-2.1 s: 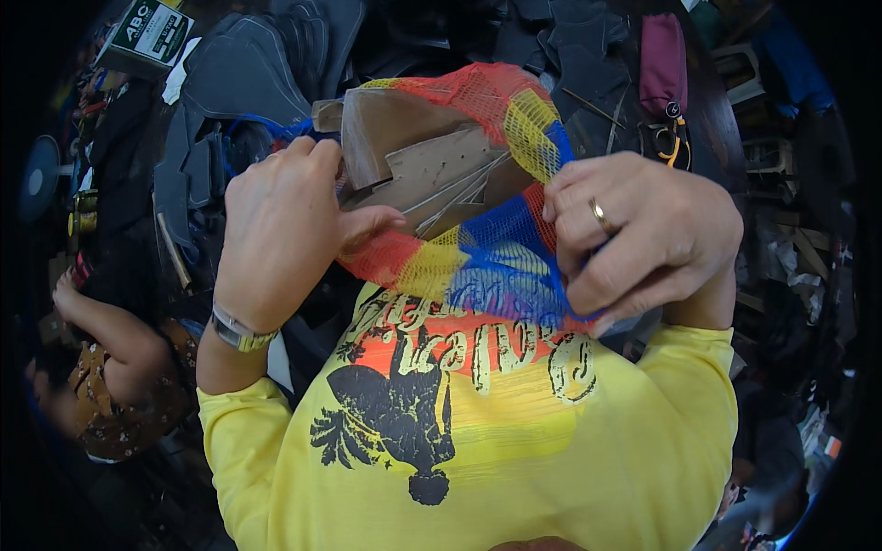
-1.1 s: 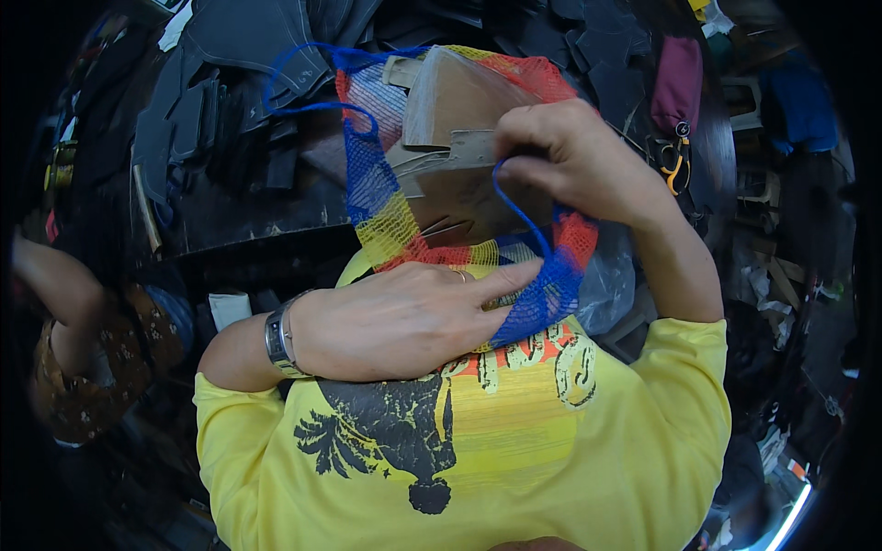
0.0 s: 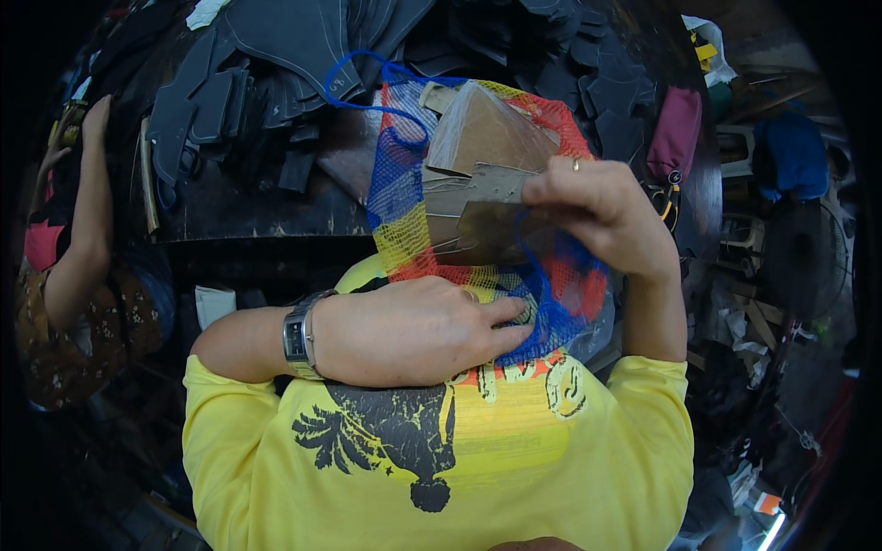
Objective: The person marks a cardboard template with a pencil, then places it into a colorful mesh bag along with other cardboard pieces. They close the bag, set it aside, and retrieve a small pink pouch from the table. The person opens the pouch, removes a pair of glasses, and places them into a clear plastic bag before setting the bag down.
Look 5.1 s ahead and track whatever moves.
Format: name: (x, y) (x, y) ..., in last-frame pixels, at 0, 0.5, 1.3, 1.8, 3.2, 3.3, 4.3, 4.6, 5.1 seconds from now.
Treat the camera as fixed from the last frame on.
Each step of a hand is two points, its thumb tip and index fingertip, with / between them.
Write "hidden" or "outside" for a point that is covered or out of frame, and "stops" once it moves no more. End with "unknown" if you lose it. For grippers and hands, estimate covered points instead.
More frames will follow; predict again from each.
colorful mesh bag of cardboard templates: (482, 214) (489, 218) (485, 214) (478, 216) (466, 212) (469, 204) (455, 212) (467, 209) (469, 203)
taped cardboard template with handwriting: hidden hidden hidden hidden hidden hidden (558, 275) (543, 289) (538, 290)
black leather piece with green backing: hidden hidden hidden hidden hidden hidden (455, 223) (466, 219) (427, 225)
left hand: (469, 356)/(512, 328) (469, 367)/(508, 340) (430, 322)/(467, 286) (421, 333)/(466, 296) (430, 337)/(449, 310) (431, 332)/(453, 302) (419, 343)/(465, 296) (417, 335)/(468, 296) (416, 320)/(465, 293)
right hand: (541, 218)/(530, 192) (616, 369)/(572, 352) (522, 306)/(513, 288) (508, 294)/(488, 269) (487, 252)/(450, 184) (484, 236)/(452, 192) (601, 260)/(603, 264) (579, 272)/(587, 287) (576, 284)/(583, 289)

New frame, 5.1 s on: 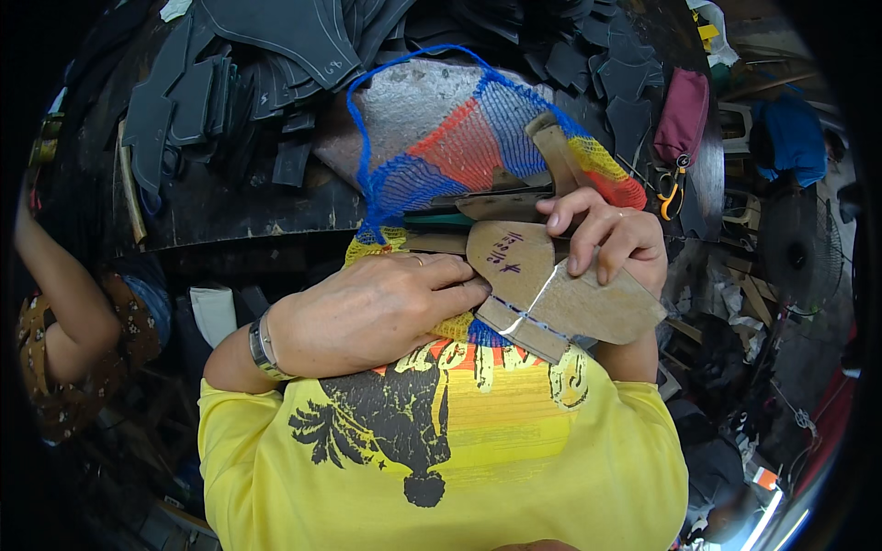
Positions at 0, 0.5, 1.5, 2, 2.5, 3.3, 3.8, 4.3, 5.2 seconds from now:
colorful mesh bag of cardboard templates: (482, 193) (485, 200) (568, 224) (515, 144) (491, 137) stops
black leather piece with green backing: (438, 218) (444, 219) (498, 178) (532, 152) (482, 155) (512, 156) (480, 172) (468, 178) (482, 181)
left hand: (431, 319)/(481, 289) (433, 322)/(489, 278) (435, 270)/(485, 232) (467, 238)/(513, 198) (465, 112)/(480, 70) (468, 135)/(466, 89) (450, 133)/(459, 91) (437, 104)/(459, 73) (475, 85)/(452, 86)
right hand: (598, 282)/(602, 284) (525, 271)/(503, 246) (787, 170)/(790, 122) (633, 138)/(648, 95) (524, 159)/(524, 120) (552, 122)/(544, 97) (539, 169)/(533, 138) (523, 181)/(514, 155) (524, 159)/(519, 133)

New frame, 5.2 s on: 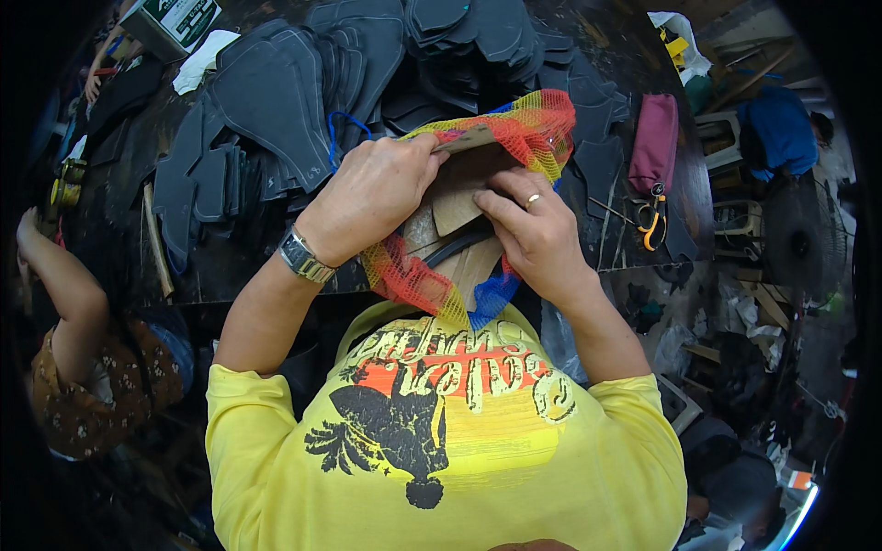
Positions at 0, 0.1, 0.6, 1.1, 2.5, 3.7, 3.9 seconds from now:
black leather piece with green backing: (458, 242) (457, 243) (453, 247) (449, 251) (451, 242) (514, 188) (591, 202)
left hand: (442, 158)/(425, 160) (439, 159)/(424, 161) (436, 163)/(430, 154) (480, 222)/(436, 175) (447, 191)/(430, 169) (436, 184)/(427, 174) (431, 190)/(421, 177)
right hand: (494, 217)/(484, 196) (496, 229)/(483, 211) (495, 255)/(481, 237) (493, 183)/(496, 168) (500, 206)/(503, 189) (528, 220)/(527, 204) (601, 233)/(600, 215)

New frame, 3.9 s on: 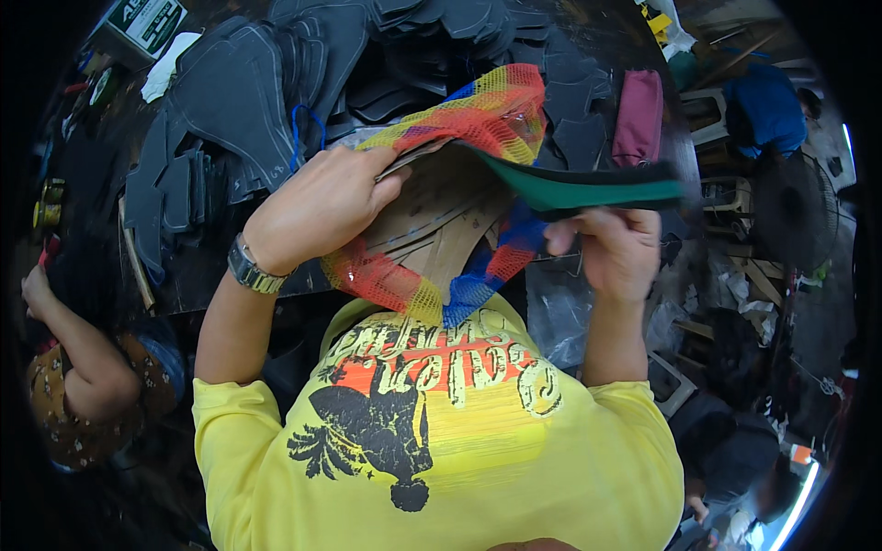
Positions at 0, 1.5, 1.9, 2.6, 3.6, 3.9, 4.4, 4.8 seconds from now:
black leather piece with green backing: (572, 185) (562, 154) (560, 153) (572, 115) (247, 89) stops
left hand: (401, 179)/(391, 166) (367, 230)/(379, 163) (365, 231)/(378, 167) (401, 238)/(400, 179) (410, 232)/(406, 187) (386, 184)/(390, 169) (394, 178)/(384, 170) (406, 196)/(389, 167)
right hand: (585, 216)/(583, 198) (576, 193)/(591, 164) (578, 189)/(590, 164) (609, 154)/(607, 115) (411, 157)/(390, 138) (485, 247)/(485, 234) (469, 213)/(459, 176) (462, 183)/(455, 154)

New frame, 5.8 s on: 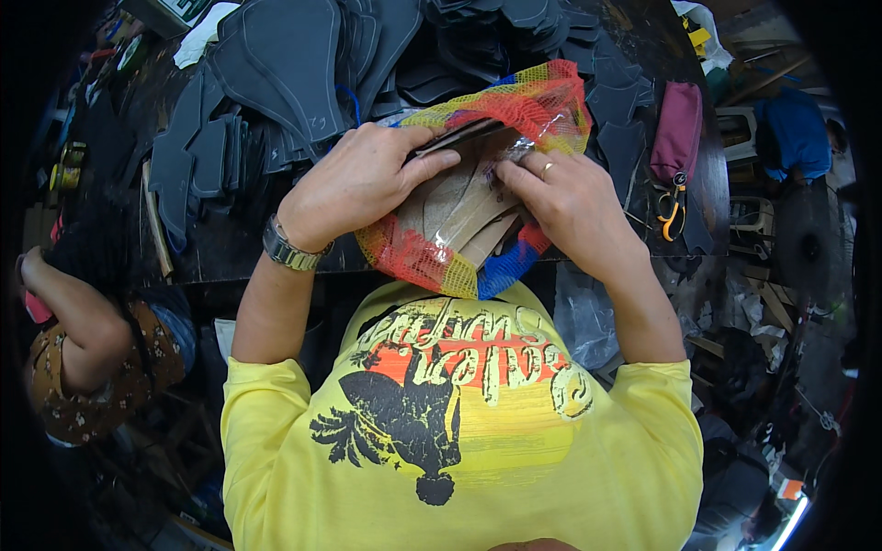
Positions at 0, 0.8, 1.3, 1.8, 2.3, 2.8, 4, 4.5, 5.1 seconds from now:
left hand: (457, 166)/(431, 151) (465, 219)/(431, 172) (451, 146)/(431, 148) (453, 151)/(434, 145) (446, 139)/(430, 138) (447, 148)/(426, 148) (451, 189)/(430, 154) (444, 141)/(427, 139) (441, 176)/(427, 151)
right hand: (521, 195)/(506, 169) (543, 191)/(539, 174) (533, 195)/(535, 178) (512, 189)/(505, 133) (522, 237)/(506, 189) (530, 245)/(531, 214) (516, 152)/(517, 138) (532, 225)/(516, 201) (531, 213)/(508, 155)

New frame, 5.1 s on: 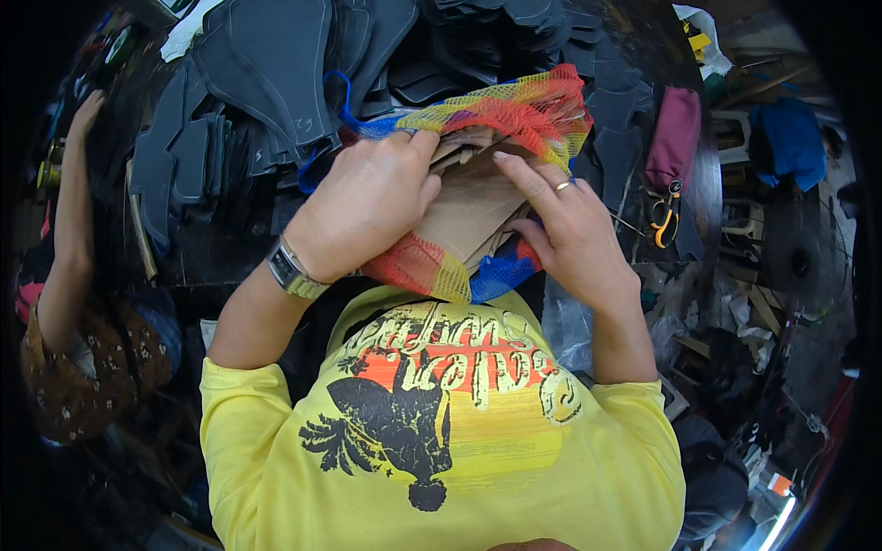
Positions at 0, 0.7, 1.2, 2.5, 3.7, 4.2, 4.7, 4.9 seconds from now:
left hand: (431, 180)/(418, 153) (477, 220)/(424, 162) (452, 169)/(417, 163) (449, 158)/(421, 154) (472, 209)/(430, 158) (467, 196)/(427, 161) (479, 236)/(433, 157) (462, 209)/(425, 165)
right hand: (523, 220)/(502, 160) (525, 204)/(512, 171) (536, 186)/(541, 158) (530, 227)/(518, 209) (490, 195)/(490, 178) (531, 235)/(514, 217) (522, 235)/(511, 213) (533, 231)/(529, 214)

